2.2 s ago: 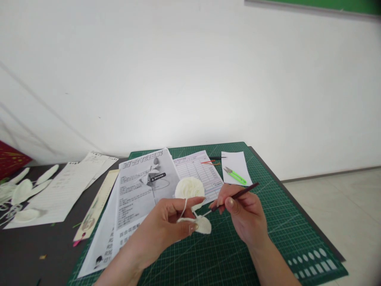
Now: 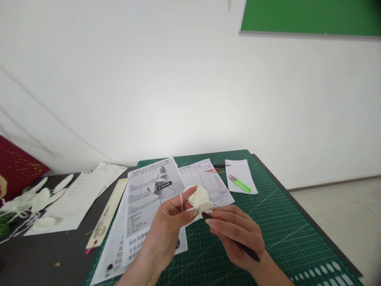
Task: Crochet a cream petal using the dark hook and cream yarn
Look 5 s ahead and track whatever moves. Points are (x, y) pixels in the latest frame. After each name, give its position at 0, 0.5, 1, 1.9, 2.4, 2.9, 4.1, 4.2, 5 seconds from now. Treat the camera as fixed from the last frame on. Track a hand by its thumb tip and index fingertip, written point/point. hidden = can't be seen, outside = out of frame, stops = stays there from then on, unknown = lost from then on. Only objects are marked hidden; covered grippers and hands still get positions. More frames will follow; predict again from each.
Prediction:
dark crochet hook: (227, 234) (222, 242) (244, 229) (221, 201) (222, 199) (228, 197) (225, 201) (225, 202) (231, 214)
cream crocheted petal: (203, 207) (201, 206) (204, 214) (206, 211) (210, 212) (212, 214) (210, 213) (211, 214) (205, 207)
left hand: (199, 208)/(196, 188) (198, 206)/(199, 190) (201, 216)/(205, 196) (204, 218)/(208, 197) (212, 217)/(214, 196) (208, 225)/(213, 206) (209, 215)/(208, 212) (210, 216)/(206, 220) (204, 206)/(199, 187)
right hand: (219, 230)/(209, 226) (213, 237)/(204, 226) (229, 228)/(222, 224) (217, 198)/(216, 199) (216, 198)/(212, 204) (222, 198)/(222, 204) (217, 202)/(215, 204) (218, 201)/(216, 202) (220, 211)/(218, 207)

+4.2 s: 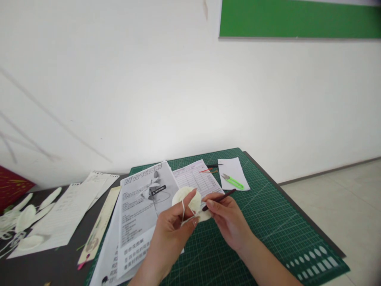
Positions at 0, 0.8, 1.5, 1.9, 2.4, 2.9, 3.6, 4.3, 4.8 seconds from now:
dark crochet hook: (215, 202) (220, 213) (220, 218) (221, 211) (224, 214) (221, 212) (214, 200) (218, 205) (220, 219)
cream crocheted petal: (202, 214) (197, 208) (195, 216) (192, 225) (193, 239) (194, 246) (196, 213) (196, 211) (195, 215)
left hand: (202, 216)/(198, 221) (196, 208)/(191, 189) (191, 217)/(190, 195) (186, 226)/(189, 203) (185, 241)/(193, 216) (190, 247)/(197, 220) (194, 215)/(196, 194) (198, 207)/(190, 189) (193, 212)/(190, 189)
right hand: (209, 201)/(207, 202) (211, 211)/(208, 207) (210, 219)/(207, 215) (218, 212)/(216, 207) (224, 217)/(221, 215) (223, 206)/(219, 208) (212, 196)/(208, 198) (212, 204)/(209, 200) (209, 220)/(205, 218)

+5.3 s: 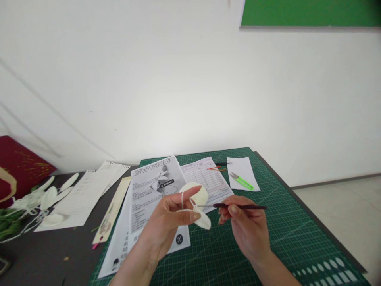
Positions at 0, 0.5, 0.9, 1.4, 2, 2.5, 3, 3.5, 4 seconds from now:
dark crochet hook: (231, 207) (234, 209) (234, 209) (225, 196) (229, 191) (226, 193) (226, 197) (228, 198) (224, 196)
cream crocheted petal: (202, 220) (199, 233) (199, 243) (207, 211) (211, 201) (211, 201) (211, 206) stops
left hand: (201, 214)/(200, 190) (196, 227)/(203, 200) (196, 239)/(204, 210) (208, 211)/(207, 190) (213, 201)/(211, 186) (214, 199)/(207, 179) (213, 209)/(210, 211) (212, 204)/(209, 186) (212, 209)/(209, 186)
right hand: (231, 207)/(229, 203) (235, 212)/(232, 209) (240, 208)/(235, 207) (226, 192)/(220, 192) (229, 188)/(224, 188) (216, 194)/(214, 190) (216, 200)/(216, 196) (218, 201)/(218, 194) (219, 196)/(217, 193)

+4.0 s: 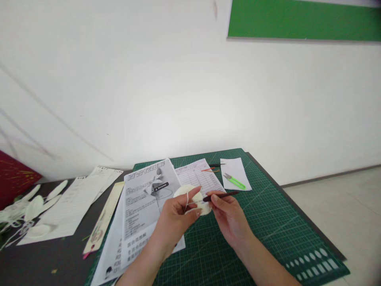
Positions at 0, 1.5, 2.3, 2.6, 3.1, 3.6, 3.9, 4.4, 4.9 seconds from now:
dark crochet hook: (217, 196) (221, 196) (229, 201) (230, 202) (225, 235) (228, 209) (229, 204) (230, 203) (230, 225)
cream crocheted petal: (204, 208) (206, 225) (207, 230) (206, 231) (202, 218) (200, 217) (202, 217) (203, 219) (201, 216)
left hand: (205, 210)/(202, 188) (205, 227)/(205, 200) (206, 232)/(209, 226) (204, 230)/(206, 228) (201, 218)/(200, 223) (198, 214)/(194, 221) (199, 216)/(194, 224) (200, 218)/(194, 225) (199, 215)/(192, 221)
right hand: (212, 196)/(210, 194) (221, 194)/(215, 198) (225, 202)/(220, 209) (225, 204)/(219, 211) (210, 231)/(201, 233) (218, 210)/(211, 210) (221, 205)/(214, 208) (222, 204)/(217, 209) (217, 223)/(209, 222)

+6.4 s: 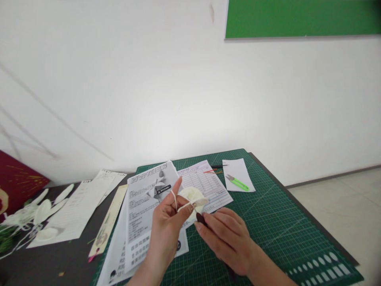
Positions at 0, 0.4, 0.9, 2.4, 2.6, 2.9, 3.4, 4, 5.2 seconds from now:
dark crochet hook: (213, 242) (222, 232) (218, 237) (225, 201) (224, 230) (225, 219) (231, 212) (230, 215) (219, 234)
cream crocheted petal: (200, 204) (200, 206) (198, 205) (203, 208) (203, 211) (201, 214) (198, 230) (197, 247) (204, 208)
left hand: (194, 201)/(183, 179) (194, 204)/(182, 177) (194, 202)/(181, 178) (201, 208)/(200, 202) unknown
right hand: (213, 241)/(198, 230) (214, 227)/(201, 224) (211, 234)/(198, 224) (218, 199)/(214, 197) (212, 221)/(205, 212) (215, 219)/(209, 216) (226, 215)/(222, 212) (231, 216)/(227, 218) (213, 228)/(203, 221)

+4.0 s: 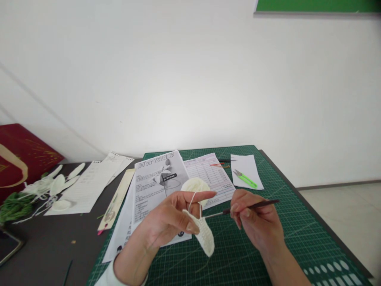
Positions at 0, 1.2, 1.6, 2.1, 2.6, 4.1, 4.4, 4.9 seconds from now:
dark crochet hook: (242, 209) (228, 226) (238, 205) (240, 206) (242, 210) (235, 214) (231, 201) (238, 208)
cream crocheted petal: (204, 236) (213, 199) (210, 214) (206, 227) (203, 242) (212, 214) (211, 225) (211, 240)
left hand: (195, 233)/(215, 201) (211, 200)/(204, 175) (204, 214)/(209, 184) (196, 229)/(209, 200) (193, 243)/(214, 206) (207, 214)/(209, 181) (206, 228)/(214, 192) (207, 242)/(220, 205)
right hand: (244, 210)/(238, 212) (220, 219)/(213, 212) (230, 207)/(227, 204) (242, 208)/(238, 208) (245, 210)/(240, 212) (223, 212)/(219, 210) (231, 199)/(225, 201) (242, 205)/(233, 211)

